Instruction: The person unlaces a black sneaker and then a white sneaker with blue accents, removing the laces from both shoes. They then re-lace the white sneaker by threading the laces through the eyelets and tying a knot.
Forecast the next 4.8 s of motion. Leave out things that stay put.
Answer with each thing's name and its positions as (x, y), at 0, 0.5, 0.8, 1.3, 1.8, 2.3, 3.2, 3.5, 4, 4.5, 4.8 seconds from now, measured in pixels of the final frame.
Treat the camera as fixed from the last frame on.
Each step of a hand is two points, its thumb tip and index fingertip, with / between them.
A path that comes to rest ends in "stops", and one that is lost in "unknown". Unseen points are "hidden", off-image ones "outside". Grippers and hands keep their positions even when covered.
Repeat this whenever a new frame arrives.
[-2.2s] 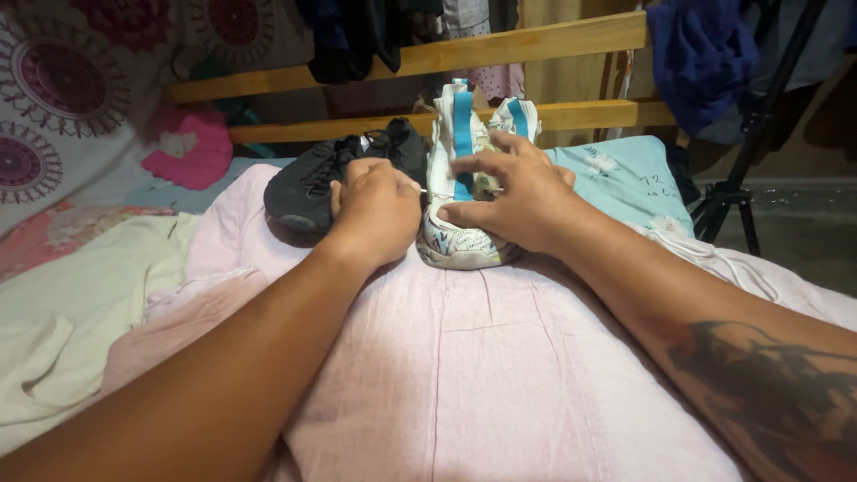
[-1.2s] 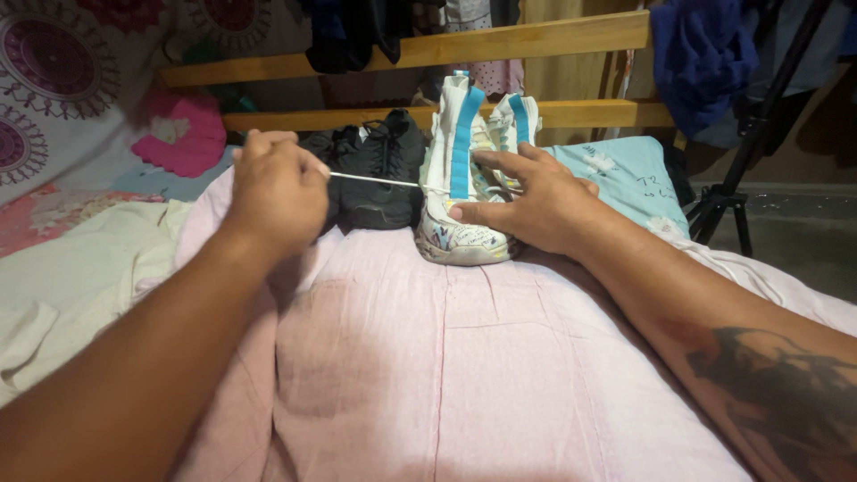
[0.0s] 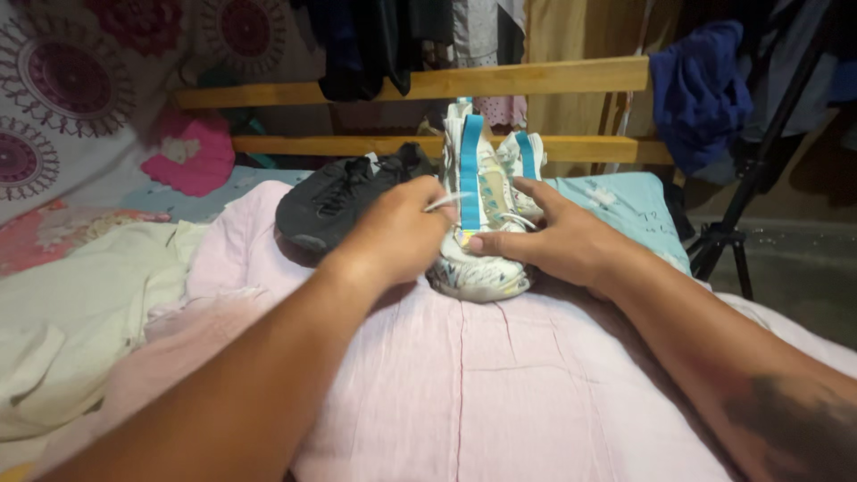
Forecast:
white sneaker with blue stripe: (479, 225) (481, 198) (461, 243) (454, 250) (462, 248) (464, 248) (463, 246) (462, 247) (461, 250) stops
white shoelace: (449, 201) (477, 179) (448, 233) (411, 233) (378, 221) (420, 231) (411, 226) (376, 214) (350, 221) (392, 250) (419, 232)
left hand: (453, 213)/(446, 214) (445, 183)/(435, 177) (424, 224)/(408, 218) (387, 215)/(380, 206) (350, 200)/(341, 188) (405, 248)/(438, 211) (390, 228)/(389, 231) (333, 205)/(327, 207) (288, 219)/(274, 214) (351, 236)/(356, 204) (420, 241)/(421, 241)
right hand: (474, 247)/(522, 188) (482, 226)/(522, 162) (466, 269)/(503, 186) (462, 280)/(497, 195) (466, 275)/(480, 205) (470, 274)/(482, 211) (471, 276)/(472, 215) (468, 276)/(475, 186) (465, 277)/(479, 178) (469, 280)/(481, 184) (469, 281)/(481, 187)

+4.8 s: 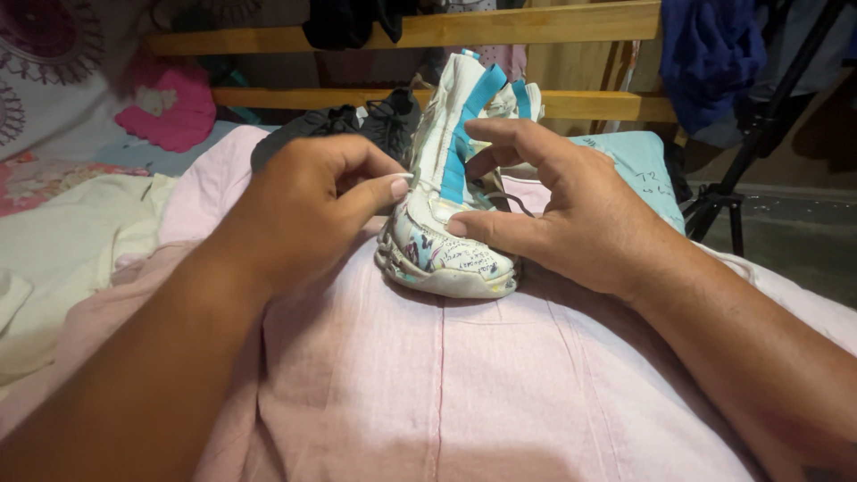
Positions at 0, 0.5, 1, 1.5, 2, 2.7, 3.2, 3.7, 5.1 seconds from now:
white sneaker with blue stripe: (446, 201) (446, 199) (441, 201) (459, 191) stops
white shoelace: (403, 177) (359, 163) (323, 175) (325, 150) (375, 110) (492, 84) (442, 136) (465, 128) (459, 135)
left hand: (403, 186)/(405, 188) (332, 161)/(327, 170) (267, 181)/(272, 195) (251, 145)/(255, 167) (329, 64)/(330, 47) (491, 97)/(476, 103) (412, 156)/(399, 129) (441, 130)/(426, 134) (444, 139)/(424, 74)
right hand: (457, 233)/(475, 127) (454, 234)/(472, 125) (459, 232)/(476, 131) (488, 207)/(513, 177) (538, 112)/(524, 115) (526, 70)/(514, 47) (520, 146)/(523, 149) (507, 140)/(498, 142) (521, 139)/(515, 139)

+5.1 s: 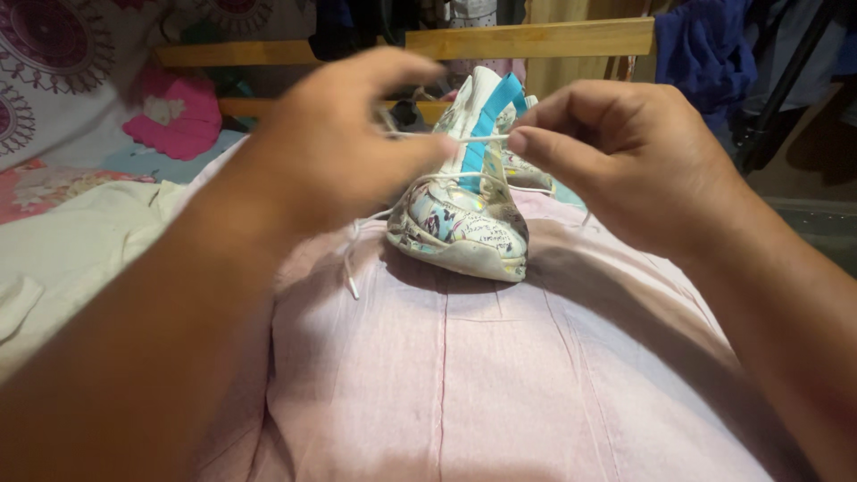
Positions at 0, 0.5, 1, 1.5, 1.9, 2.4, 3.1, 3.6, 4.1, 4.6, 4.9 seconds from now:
white shoelace: (462, 139) (451, 127) (442, 140) (497, 135) (464, 141) (440, 152) (457, 150) (460, 165) (523, 127) (482, 142) (470, 128)
left hand: (449, 141)/(430, 81) (384, 117)/(371, 125) (354, 144)/(332, 131) (486, 149)/(469, 141) (420, 153)/(410, 147) (370, 169)/(358, 171) (377, 146)/(372, 122) (414, 68)/(448, 26) (509, 85)/(491, 95) (493, 136)/(477, 138) (490, 147)/(479, 147)
right hand: (521, 143)/(516, 143) (531, 147)/(522, 147) (555, 142)/(549, 149) (519, 140)/(513, 138) (534, 149)/(530, 150) (547, 151)/(547, 153) (616, 95)/(632, 107) (569, 73)/(580, 67) (524, 100)/(522, 69) (496, 142)/(483, 110) (502, 127)/(492, 121)

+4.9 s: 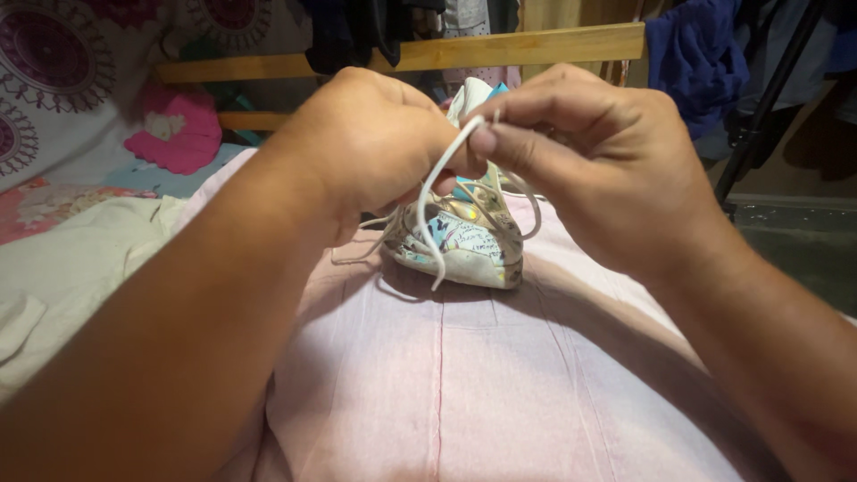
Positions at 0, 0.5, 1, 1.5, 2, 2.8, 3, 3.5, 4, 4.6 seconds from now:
white shoelace: (455, 145) (503, 125) (511, 147) (496, 159) (473, 166) (465, 175) (463, 175) (513, 173) (539, 150) (517, 133)
left hand: (476, 162)/(466, 162) (469, 173)/(462, 174) (463, 195)/(440, 195) (433, 205)/(411, 211) (392, 216)/(370, 236) (371, 222)/(353, 239) (373, 215)/(349, 233) (489, 135)/(472, 108) (541, 100)/(551, 128) (518, 76)/(531, 106)
right hand: (484, 144)/(475, 138) (551, 67)/(530, 69) (564, 74)/(558, 91) (575, 88)/(554, 98) (575, 89)/(560, 93) (571, 109)/(552, 110) (567, 112)/(551, 111) (571, 74)/(552, 83) (555, 65)/(526, 72) (547, 67)/(486, 71)

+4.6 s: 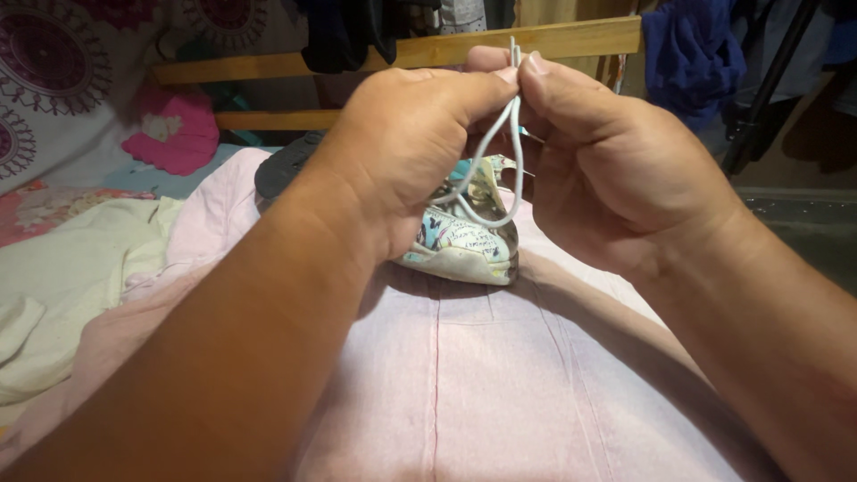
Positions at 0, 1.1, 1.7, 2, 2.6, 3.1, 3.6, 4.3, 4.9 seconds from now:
white sneaker with blue stripe: (469, 217) (469, 217) (469, 217) (469, 217) (469, 217) (469, 217) (469, 217) (446, 202) (445, 201)
white shoelace: (509, 127) (532, 156) (479, 89) (478, 87) (469, 116) (497, 120) (500, 103) (446, 86) (423, 75)
left hand: (509, 70)/(522, 99) (539, 95)/(551, 131) (437, 91)/(452, 110) (418, 81)/(434, 97) (461, 114)/(454, 122) (482, 114)/(473, 125) (468, 109)/(471, 128) (421, 78)/(432, 101) (397, 50)/(399, 82)
right hand: (537, 60)/(477, 65) (544, 51)/(509, 60) (608, 54)/(586, 65) (631, 80)/(605, 89) (578, 98)/(589, 70) (494, 133)/(492, 120) (539, 122)/(543, 109) (435, 204)/(459, 208) (424, 222)/(448, 233)

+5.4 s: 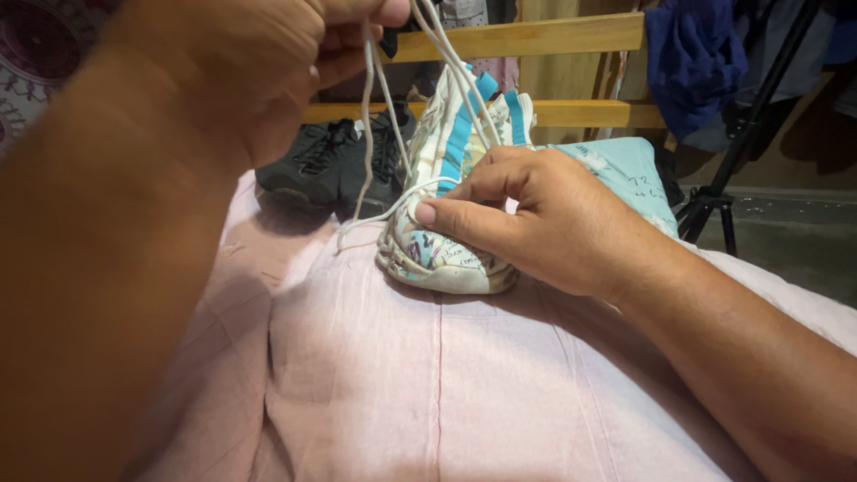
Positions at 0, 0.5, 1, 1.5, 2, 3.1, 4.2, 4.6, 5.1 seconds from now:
white sneaker with blue stripe: (446, 194) (459, 210) (459, 210) (459, 210) (451, 198) (458, 192) (466, 177) (466, 177) (462, 189)
white shoelace: (435, 47) (480, 66) (504, 119) (516, 104) (506, 106) (547, 29) (553, 56) (519, 80) (549, 96)
left hand: outside (466, 55)/(469, 82) (492, 140)/(491, 158) (463, 141)/(482, 149) (462, 117)/(474, 133) (494, 15)/(499, 44) (523, 98)/(522, 111) (488, 111)/(483, 117) (477, 97)/(472, 100)
right hand: (422, 217)/(446, 229) (513, 79)/(472, 109) (527, 84)/(516, 88) (594, 39)/(581, 60) (461, 200)/(468, 174) (441, 229)/(457, 167) (597, 15)/(572, 30) (557, 61)/(534, 72) (447, 208)/(480, 168)

